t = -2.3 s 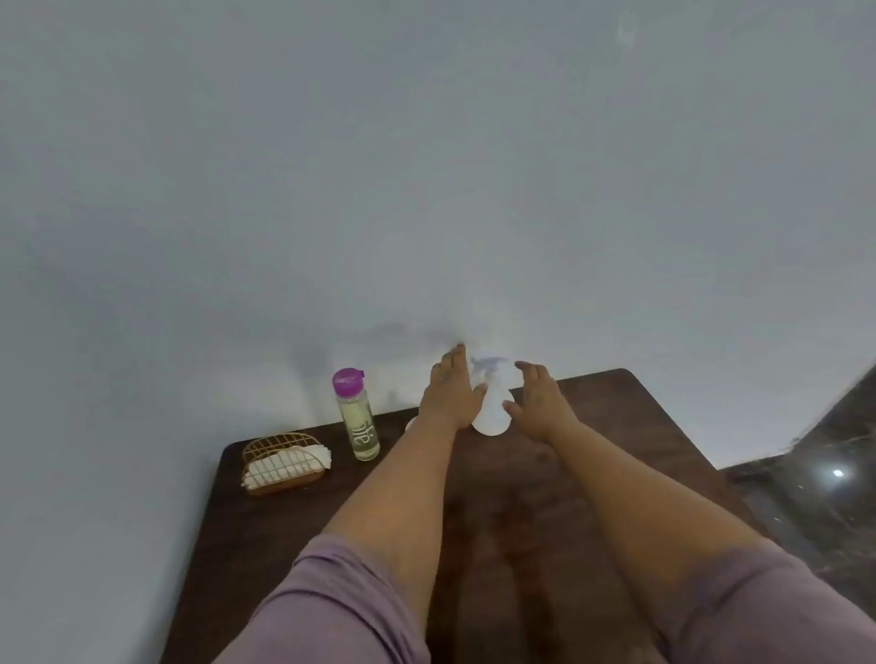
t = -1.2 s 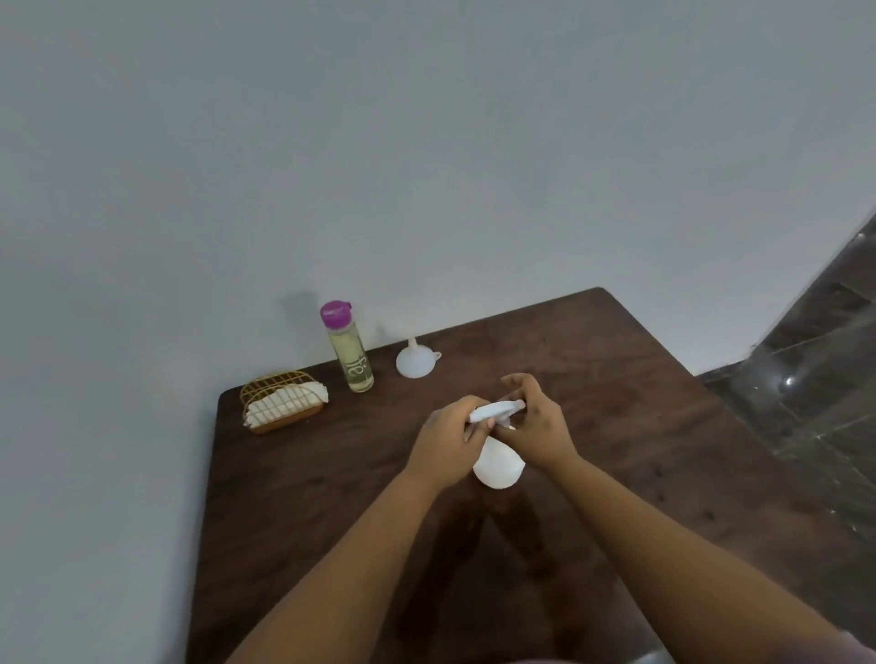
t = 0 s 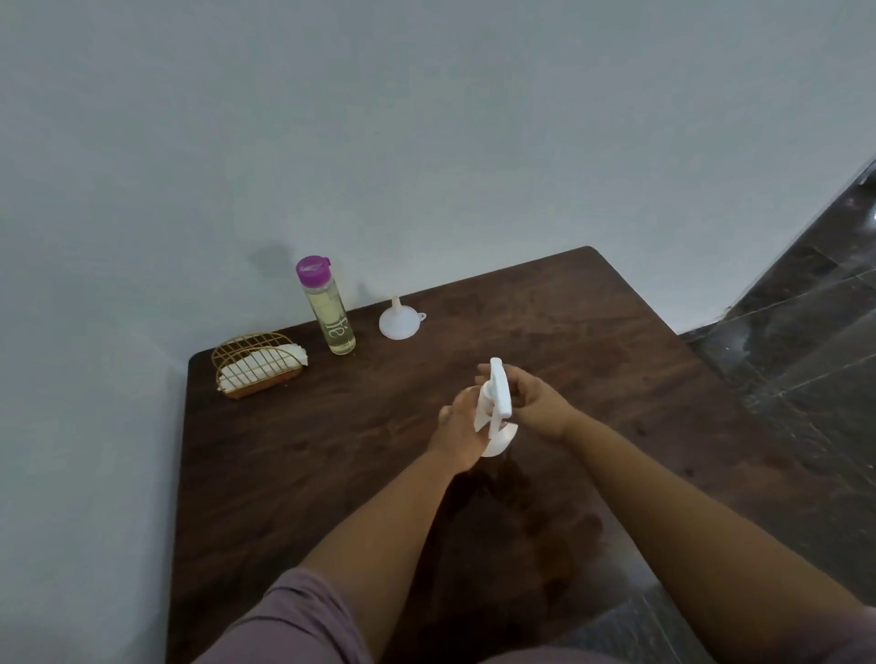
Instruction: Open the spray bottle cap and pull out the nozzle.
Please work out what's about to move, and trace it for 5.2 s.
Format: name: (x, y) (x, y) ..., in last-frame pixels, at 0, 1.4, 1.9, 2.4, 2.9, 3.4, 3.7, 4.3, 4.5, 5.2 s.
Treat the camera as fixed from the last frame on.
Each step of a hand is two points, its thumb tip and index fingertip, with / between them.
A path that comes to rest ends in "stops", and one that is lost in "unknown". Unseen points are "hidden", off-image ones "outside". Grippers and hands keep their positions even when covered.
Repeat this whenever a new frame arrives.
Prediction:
white trigger nozzle with tube: (497, 393) (493, 395) (493, 396) (508, 363) (531, 318) (566, 310) (602, 313) (700, 313) (675, 331) (612, 457)
left hand: (503, 420)/(486, 388) (500, 418)/(480, 387) (508, 420)/(487, 390) (503, 419)/(477, 384) (505, 422)/(478, 385) (499, 422)/(467, 384) (493, 420)/(470, 394) (491, 395)/(453, 359) (490, 341)/(495, 351) (560, 383)/(567, 384)
right hand: (487, 415)/(480, 380) (489, 413)/(480, 377) (481, 406)/(487, 382) (493, 374)/(490, 361) (515, 322)/(514, 308) (551, 312)/(549, 293) (581, 303)/(581, 288) (663, 318)/(670, 282) (642, 343)/(642, 308) (638, 420)/(609, 425)

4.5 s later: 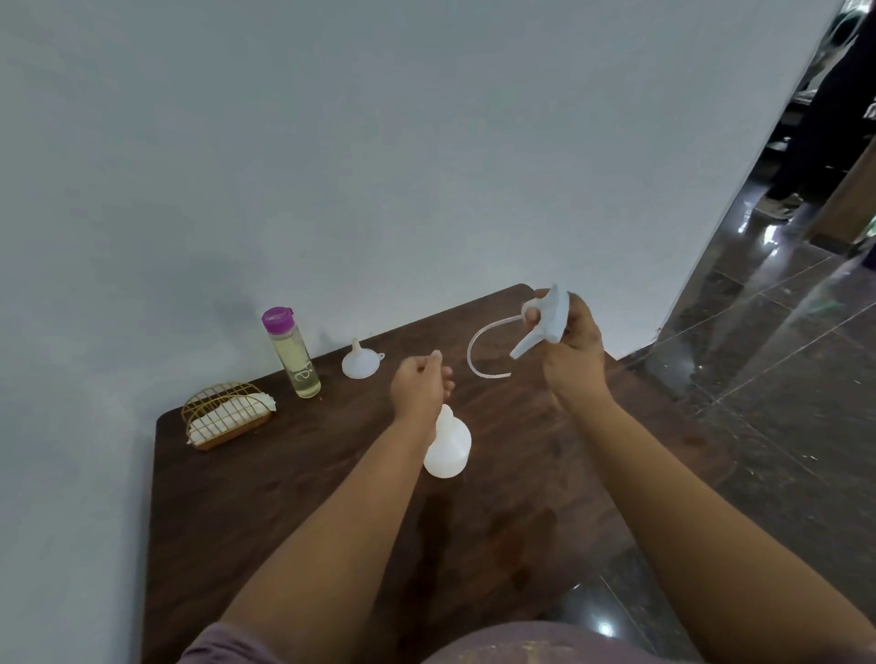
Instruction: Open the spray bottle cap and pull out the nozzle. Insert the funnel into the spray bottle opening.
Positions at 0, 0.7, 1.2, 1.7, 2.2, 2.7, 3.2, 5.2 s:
white trigger nozzle with tube: (549, 316) (547, 453) (551, 467) (551, 468) (555, 468) (548, 475) stops
left hand: (432, 355)/(438, 365) (502, 394)/(508, 393) (514, 412)/(515, 419) (519, 404)/(510, 410) (512, 398)/(492, 391) (452, 384)/(444, 377) (421, 425)/(400, 399) (354, 366)/(349, 366)
right hand: (539, 335)/(532, 307) (568, 414)/(547, 422) (556, 455)/(559, 447) (553, 452)/(557, 444) (534, 425)/(540, 408) (471, 399)/(470, 383) (453, 405)/(426, 388) (387, 355)/(379, 359)

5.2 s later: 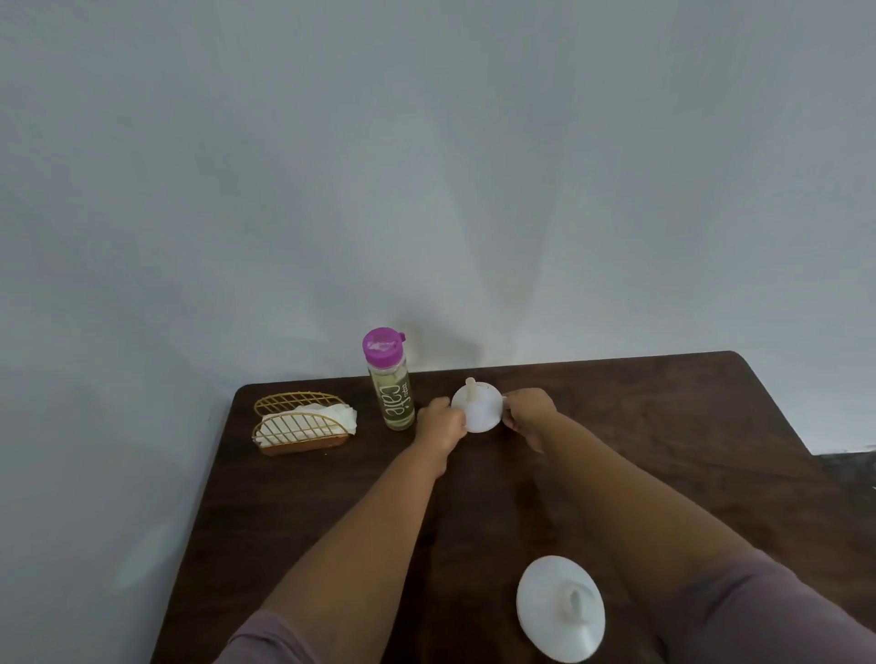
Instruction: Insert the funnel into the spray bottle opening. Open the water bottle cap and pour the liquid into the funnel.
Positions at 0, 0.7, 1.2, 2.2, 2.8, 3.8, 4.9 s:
white plastic funnel: (476, 405) (530, 487) (627, 586) (594, 604) stops
left hand: (462, 418)/(455, 404) (485, 466)/(494, 466) (593, 578)/(581, 556) (561, 606)/(557, 578) (560, 602)/(550, 571) (541, 607)/(536, 588) (355, 460)/(344, 442)
right hand: (509, 415)/(497, 415) (586, 455)/(570, 484) (681, 557)/(655, 540) (646, 581)/(623, 571) (644, 576)/(616, 574) (657, 569)/(636, 562) (469, 435)/(492, 389)

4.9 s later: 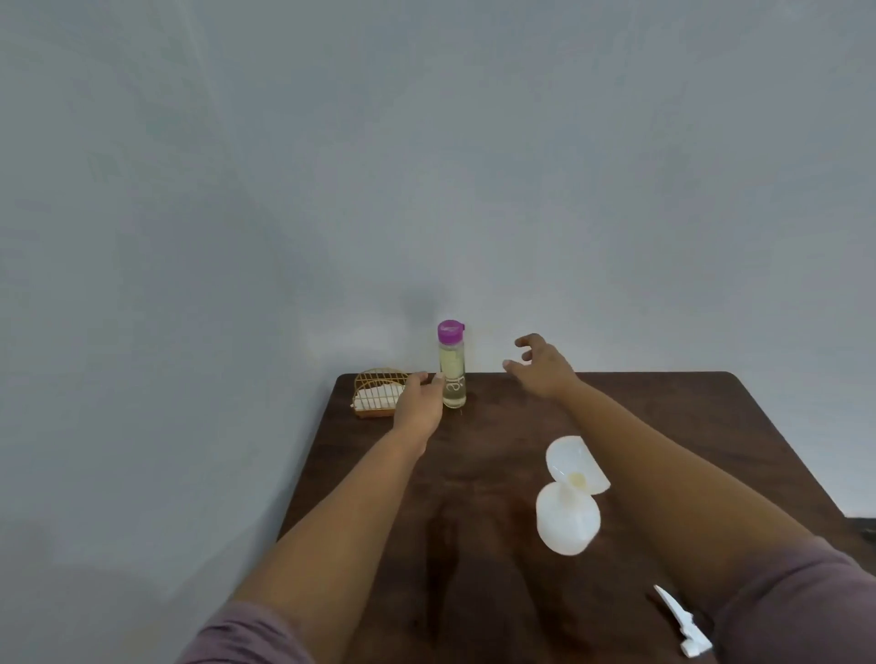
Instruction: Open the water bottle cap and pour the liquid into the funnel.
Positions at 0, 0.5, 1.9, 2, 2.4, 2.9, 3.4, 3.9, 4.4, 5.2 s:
clear water bottle: (453, 374) (451, 377) (463, 546) stops
purple bottle cap: (450, 330) (448, 330) (457, 497) (448, 511) hidden hidden hidden (456, 499) (453, 494) (454, 505)
left hand: (437, 370)/(428, 371) (452, 337)/(436, 322) (486, 536)/(451, 478) (478, 524)/(458, 479) (472, 517)/(469, 494) (469, 518)/(463, 502) (476, 546)/(469, 526) (476, 551)/(477, 524) (472, 550)/(470, 518) (472, 552)/(470, 534)
right hand: (504, 362)/(520, 343) (451, 341)/(455, 317) (440, 463)/(459, 429) (427, 466)/(451, 443) (445, 481)/(461, 471) (445, 477)/(462, 479) (429, 496)/(445, 488) (430, 491)/(471, 495) (435, 496)/(465, 489) (422, 486)/(455, 475)

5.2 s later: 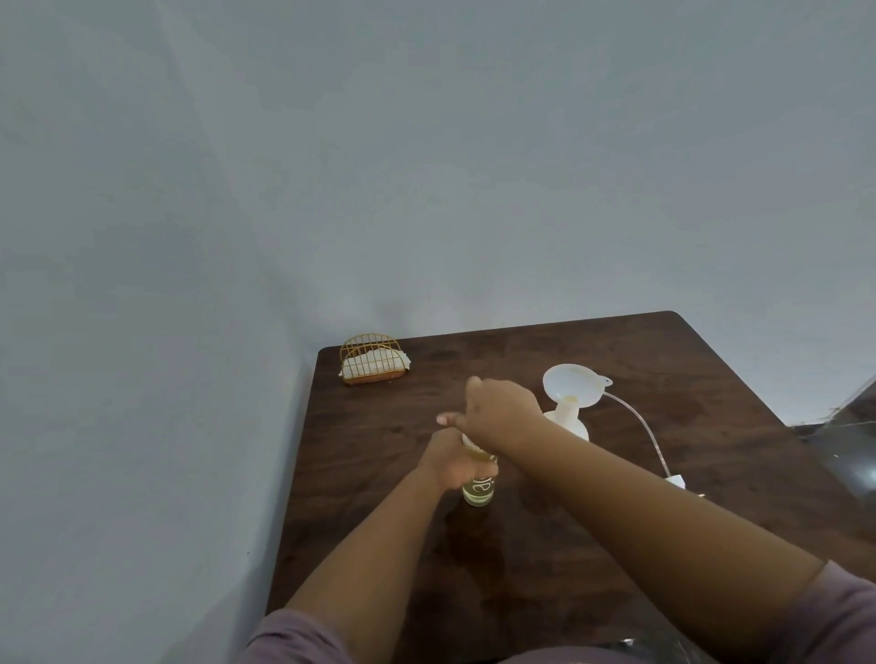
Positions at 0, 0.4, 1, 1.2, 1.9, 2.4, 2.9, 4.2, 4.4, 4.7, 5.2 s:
clear water bottle: (478, 478) (477, 476) (476, 476) (478, 478) (479, 460) (479, 457) (479, 458) (638, 446) (660, 419) (679, 390) (635, 362)
purple bottle cap: (474, 428) (476, 433) (473, 430) (471, 422) (512, 415) (533, 481) (532, 505) stops
left hand: (489, 473)/(484, 460) (492, 472)/(487, 454) (490, 467)/(488, 453) (491, 471)/(490, 454) (497, 470)/(491, 446) (496, 473)/(486, 444) (496, 475)/(485, 444) (649, 457)/(651, 410) (656, 439)/(650, 389) (590, 384)/(593, 366) (552, 385)/(527, 377)
right hand: (444, 415)/(470, 404) (442, 414)/(474, 395) (489, 445)/(457, 418) (456, 436)/(461, 397) (505, 448)/(507, 405) (519, 498)/(541, 468) (518, 520)/(543, 485) (612, 446)/(627, 407) (626, 420)/(643, 383) (656, 401)/(662, 359) (634, 384)/(625, 349)

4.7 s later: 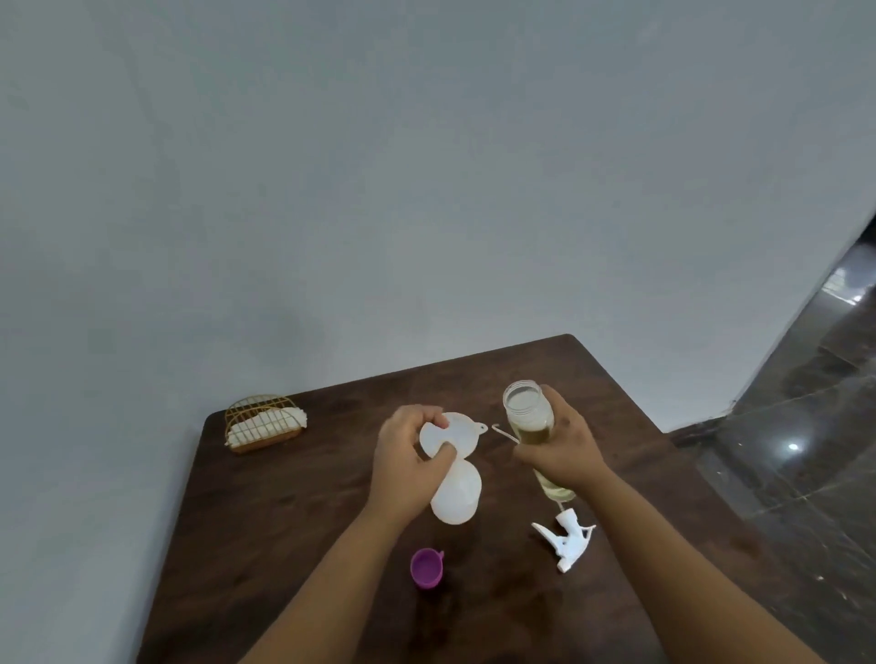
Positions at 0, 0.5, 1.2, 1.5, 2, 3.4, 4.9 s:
clear water bottle: (537, 437) (504, 406) (501, 399) (501, 398) stops
left hand: (448, 443)/(448, 425) (424, 441)/(405, 433) (433, 448)/(418, 435) (432, 445)/(427, 432) stops
right hand: (518, 450)/(519, 406) (507, 429)/(493, 395) (486, 425)/(470, 392) (483, 423)/(468, 392) (483, 418)/(467, 393) stops

